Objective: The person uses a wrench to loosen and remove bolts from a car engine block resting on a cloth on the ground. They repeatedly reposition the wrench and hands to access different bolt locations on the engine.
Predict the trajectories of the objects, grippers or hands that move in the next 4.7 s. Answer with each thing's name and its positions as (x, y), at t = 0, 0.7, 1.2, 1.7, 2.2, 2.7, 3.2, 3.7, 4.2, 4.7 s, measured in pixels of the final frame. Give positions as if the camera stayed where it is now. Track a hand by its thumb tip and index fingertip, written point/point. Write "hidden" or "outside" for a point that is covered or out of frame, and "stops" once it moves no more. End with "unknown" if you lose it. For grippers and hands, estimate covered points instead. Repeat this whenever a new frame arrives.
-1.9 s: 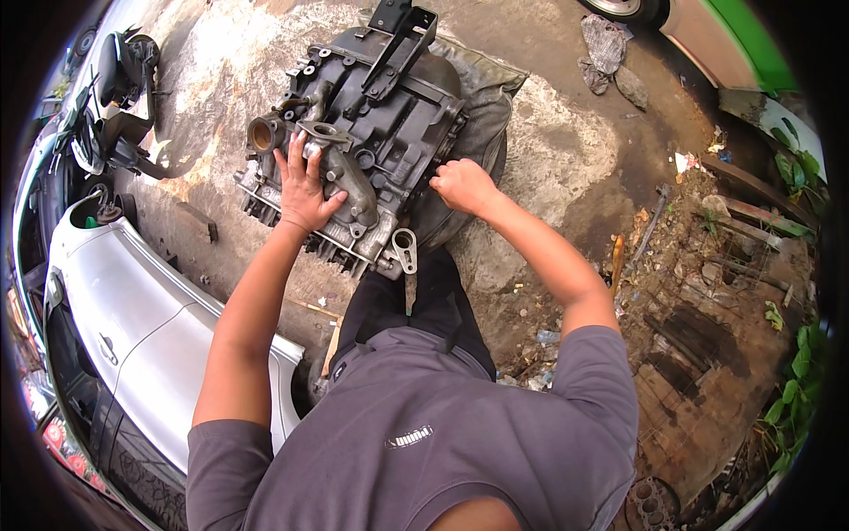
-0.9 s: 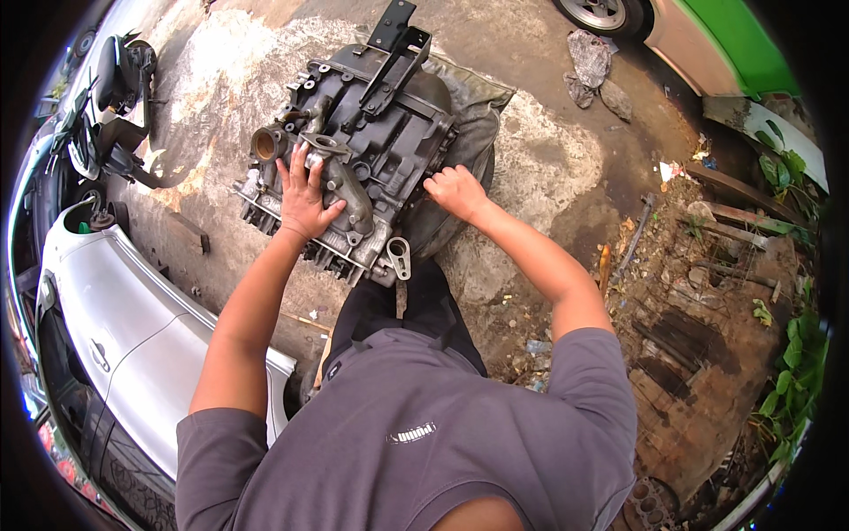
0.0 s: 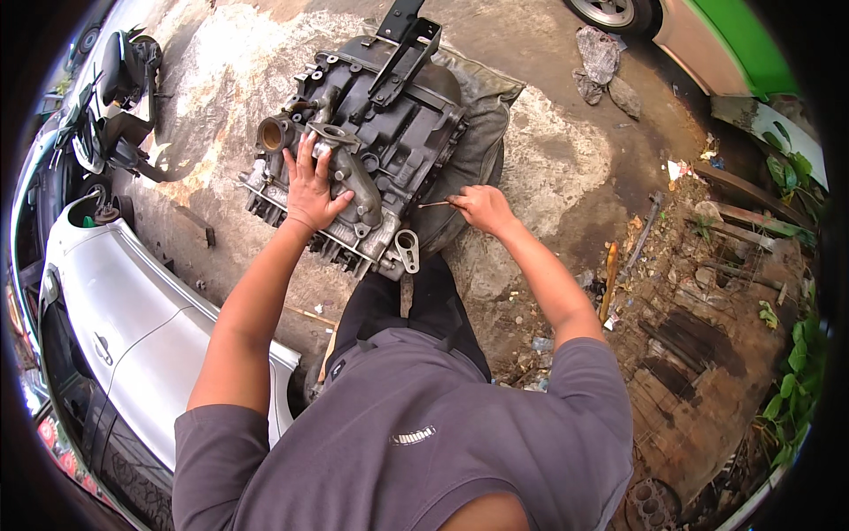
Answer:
metal combination wrench: (443, 203) (426, 196) (481, 185) (484, 191) (453, 193) (438, 189) hidden hidden hidden hidden
left hand: (355, 194)/(330, 144) (358, 190)/(335, 143) (361, 187)/(340, 141) (367, 178)/(346, 131) (362, 183)/(327, 142) (360, 194)/(328, 158) (367, 190)/(341, 152) unknown
right hand: (456, 206)/(452, 202) (435, 209)/(437, 208) (464, 189)/(464, 184) (478, 185)/(470, 179) (458, 197)/(458, 190) (440, 190)/(446, 190) (440, 191)/(444, 192) (441, 188)/(446, 190) (432, 191)/(433, 191) (430, 183)/(436, 182)

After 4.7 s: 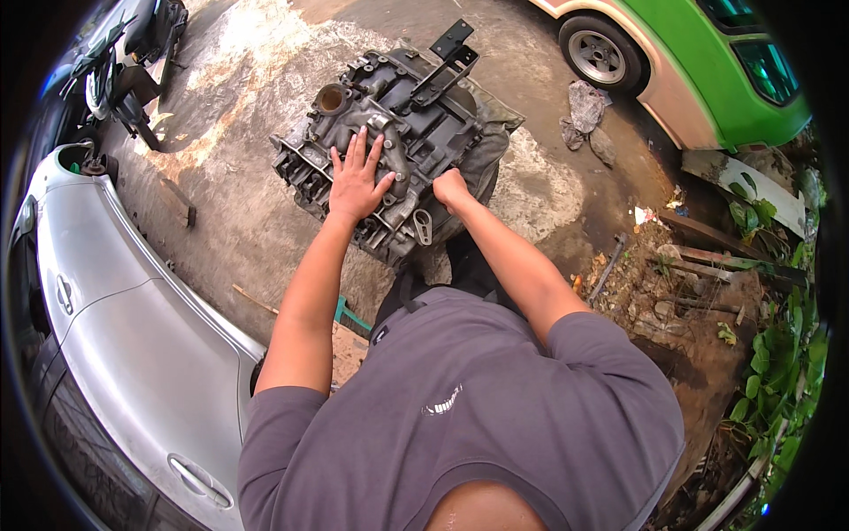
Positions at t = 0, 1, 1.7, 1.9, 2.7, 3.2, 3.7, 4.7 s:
right hand: (437, 184)/(440, 185) (455, 178)/(455, 182) (455, 202)/(462, 206) (451, 196)/(457, 203) (457, 197)/(454, 195) (450, 173)/(450, 174) (459, 195)/(471, 191) (459, 178)/(454, 178)

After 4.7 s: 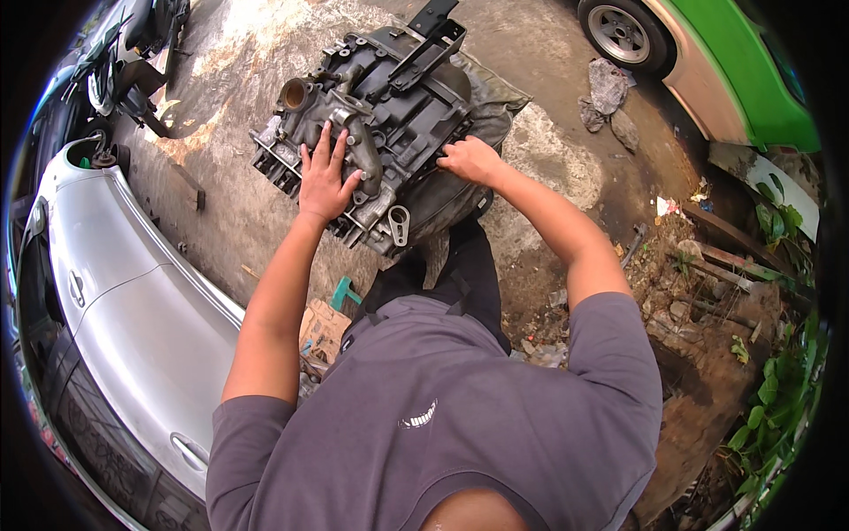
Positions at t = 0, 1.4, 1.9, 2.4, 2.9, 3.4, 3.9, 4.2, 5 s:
right hand: (451, 166)/(446, 166) (433, 173)/(438, 170) (433, 174)/(431, 172) (434, 175)/(437, 167) (439, 175)/(446, 164) (433, 183)/(450, 174) (449, 176)/(445, 171) (443, 174)/(437, 170) (438, 168)/(437, 162)

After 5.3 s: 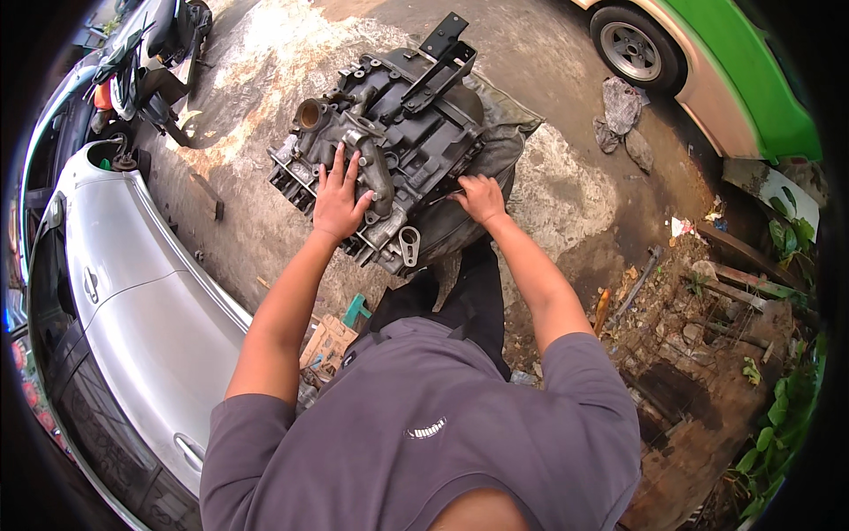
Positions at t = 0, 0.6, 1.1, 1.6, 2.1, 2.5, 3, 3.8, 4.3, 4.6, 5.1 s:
right hand: (451, 197)/(459, 183) (451, 207)/(466, 199) (449, 198)/(452, 185) (446, 196)/(448, 188) (441, 192)/(442, 191) (444, 200)/(455, 182) (436, 212)/(448, 217) (451, 202)/(454, 201) (451, 203)/(455, 203) (447, 206)/(451, 205) (453, 202)/(455, 201)

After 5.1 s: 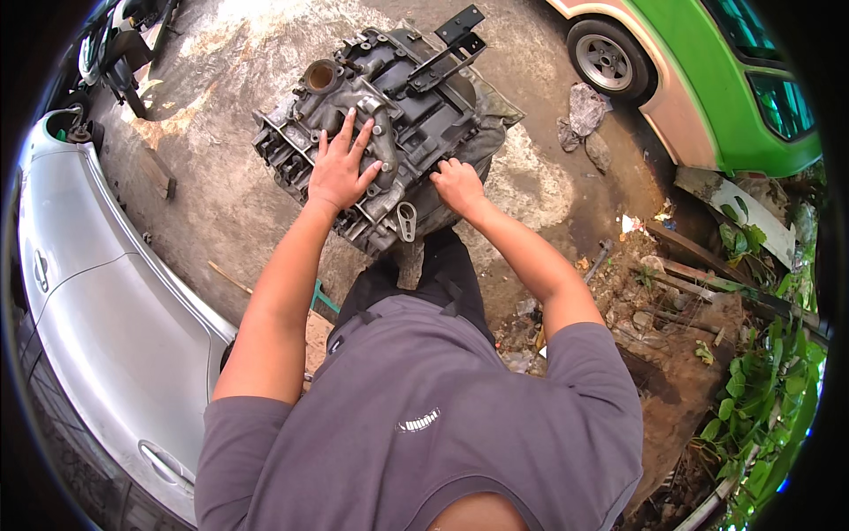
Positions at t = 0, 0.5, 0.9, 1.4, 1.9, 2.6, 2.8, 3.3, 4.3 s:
metal combination wrench: hidden hidden hidden (434, 180) (417, 189) (419, 205) (442, 187) (456, 174) (439, 184)
right hand: (439, 183)/(440, 183) (432, 181)/(434, 182) (435, 180)/(436, 179) (437, 181)/(444, 173) (418, 188)/(425, 186) (419, 207)/(425, 215) (448, 192)/(450, 188) (457, 178)/(458, 173) (435, 189)/(434, 183)

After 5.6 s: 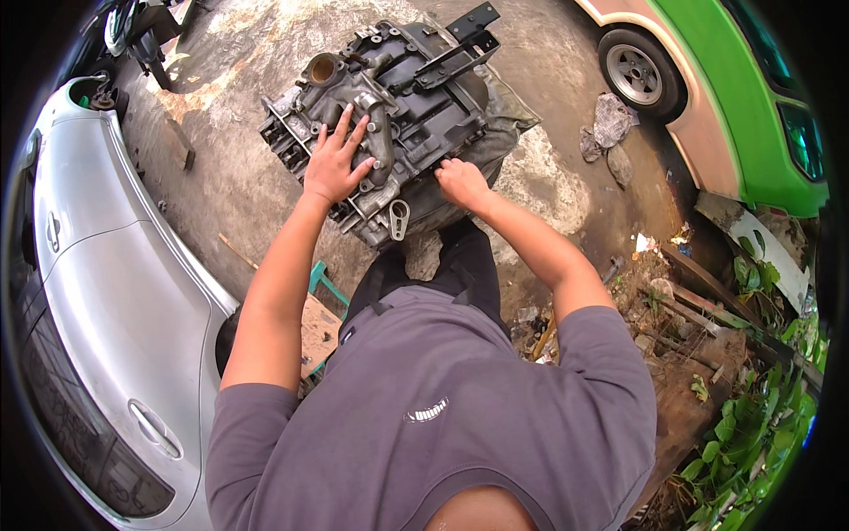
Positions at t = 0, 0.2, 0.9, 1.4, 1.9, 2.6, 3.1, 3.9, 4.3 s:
right hand: (443, 183)/(446, 182) (437, 187)/(438, 186) (442, 183)/(437, 188) (436, 179)/(435, 186) (433, 181)/(430, 187) (431, 179)/(430, 188) (427, 183)/(430, 187) (456, 151)/(450, 156) (461, 147)/(453, 152)

